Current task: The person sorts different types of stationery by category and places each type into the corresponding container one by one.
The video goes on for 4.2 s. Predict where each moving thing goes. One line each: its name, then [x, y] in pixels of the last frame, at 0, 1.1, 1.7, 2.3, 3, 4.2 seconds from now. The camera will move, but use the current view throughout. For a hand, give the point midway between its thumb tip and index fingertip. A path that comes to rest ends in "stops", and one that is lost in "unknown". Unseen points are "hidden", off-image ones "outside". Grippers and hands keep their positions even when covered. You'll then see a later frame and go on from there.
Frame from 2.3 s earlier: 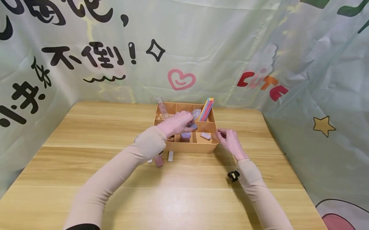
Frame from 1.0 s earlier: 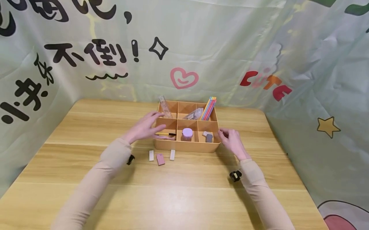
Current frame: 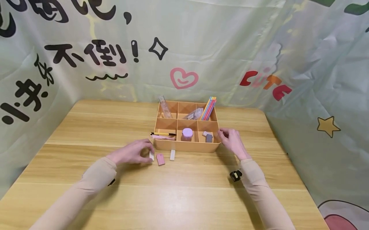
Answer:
white eraser: [152, 155] [152, 156] [159, 157] [179, 146] [199, 134] hidden
left hand: [155, 158] [155, 161] [162, 160] [182, 147] [205, 135] [172, 147]

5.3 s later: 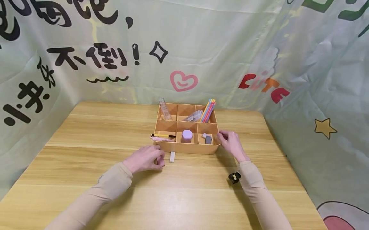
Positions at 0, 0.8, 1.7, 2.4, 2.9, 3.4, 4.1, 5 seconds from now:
pink eraser: [161, 162] [162, 162] [179, 155] [195, 140] [201, 139] stops
left hand: [164, 168] [164, 166] [182, 159] [200, 146] [203, 132] [178, 152] [176, 159] [175, 160]

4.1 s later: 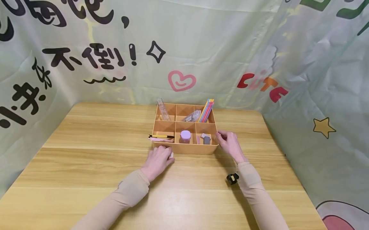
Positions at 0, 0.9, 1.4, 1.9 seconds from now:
white eraser: [171, 155] [172, 157] [179, 156] [192, 147]
left hand: [174, 160] [173, 161] [181, 159] [193, 150]

